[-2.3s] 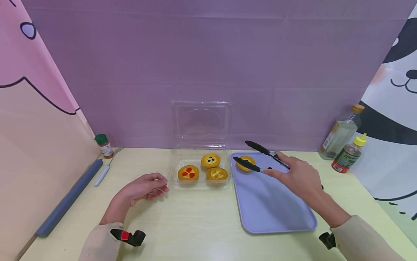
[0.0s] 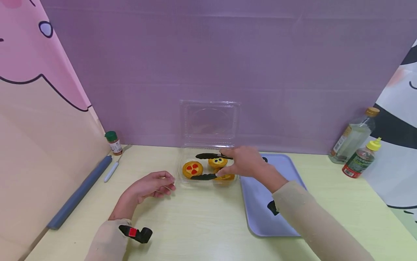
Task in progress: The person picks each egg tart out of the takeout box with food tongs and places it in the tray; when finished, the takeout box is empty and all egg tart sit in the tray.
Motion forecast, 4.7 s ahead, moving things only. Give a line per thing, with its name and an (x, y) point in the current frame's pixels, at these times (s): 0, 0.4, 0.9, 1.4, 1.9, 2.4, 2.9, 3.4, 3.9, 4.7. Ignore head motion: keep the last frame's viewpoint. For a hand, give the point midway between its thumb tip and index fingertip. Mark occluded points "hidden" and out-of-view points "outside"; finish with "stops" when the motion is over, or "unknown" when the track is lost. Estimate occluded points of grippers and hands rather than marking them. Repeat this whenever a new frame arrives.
black-tipped food tongs: (222, 156) (217, 158) (216, 160) (216, 160) (221, 158) (220, 156) (223, 154) (255, 156) (286, 162) (306, 170)
egg tart with red topping: (192, 170) (192, 170) (192, 169) (194, 167) (198, 163) (195, 161) (197, 158) (226, 155) (257, 159) (280, 167)
right hand: (212, 162) (207, 162) (205, 164) (207, 164) (211, 161) (210, 160) (213, 158) (245, 160) (277, 168) (293, 172)

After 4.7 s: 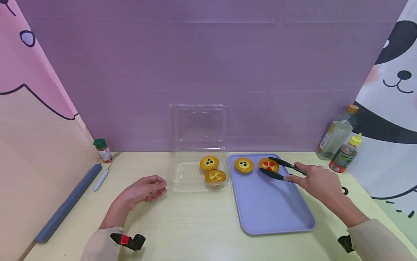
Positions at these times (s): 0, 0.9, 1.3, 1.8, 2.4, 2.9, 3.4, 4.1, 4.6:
black-tipped food tongs: (294, 167) (292, 167) (292, 167) (293, 167) (296, 164) (287, 159) (263, 159) (240, 158) (232, 158)
right hand: (281, 170) (280, 169) (280, 169) (281, 168) (283, 165) (276, 161) (253, 167) (228, 160) (220, 166)

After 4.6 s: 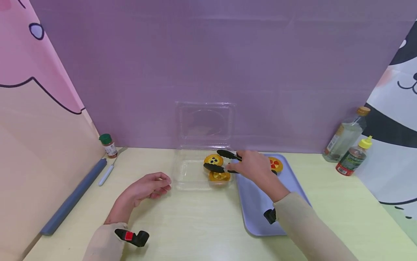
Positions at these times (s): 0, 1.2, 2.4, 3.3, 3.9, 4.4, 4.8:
black-tipped food tongs: (238, 157) (233, 160) (239, 156) (275, 164) (287, 184) (285, 188) (285, 188)
egg tart with blueberries: (214, 162) (212, 161) (213, 156) (245, 159) (256, 180) (255, 185) (255, 184)
right hand: (225, 165) (222, 165) (227, 162) (263, 167) (276, 186) (273, 190) (272, 190)

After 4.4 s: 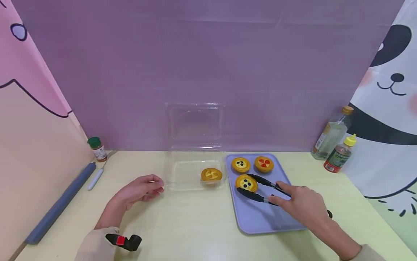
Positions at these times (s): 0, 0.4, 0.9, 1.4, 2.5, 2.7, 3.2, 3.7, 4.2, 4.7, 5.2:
black-tipped food tongs: (276, 186) (275, 187) (275, 187) (277, 187) (256, 162) (251, 159) (239, 158) (234, 161) (235, 158) (232, 160) (231, 162)
right hand: (264, 189) (263, 189) (263, 189) (265, 191) (247, 169) (241, 166) (229, 162) (222, 164) stops

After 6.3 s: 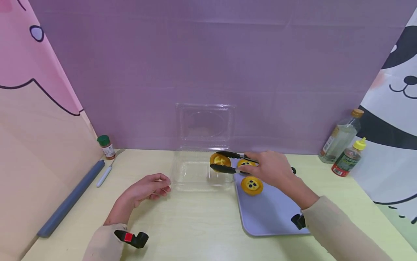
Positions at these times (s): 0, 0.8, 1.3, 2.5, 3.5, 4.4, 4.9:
black-tipped food tongs: (245, 157) (283, 166) (305, 175) (300, 181) (310, 175) (322, 174) (334, 177)
egg tart with yellow topping: (220, 162) (256, 167) (276, 176) (274, 183) stops
right hand: (235, 162) (274, 170) (292, 179) (287, 186) (297, 181) (310, 179) (321, 176)

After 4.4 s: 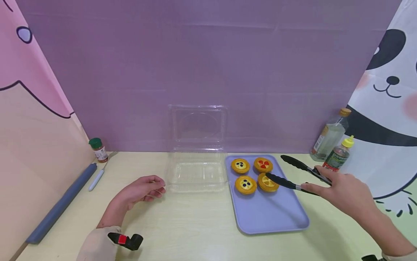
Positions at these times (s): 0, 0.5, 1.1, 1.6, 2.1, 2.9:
black-tipped food tongs: (313, 172) (324, 174) (335, 185) (334, 188) (336, 193) (336, 193)
right hand: (301, 176) (312, 173) (323, 182) (323, 186) (324, 189) (324, 190)

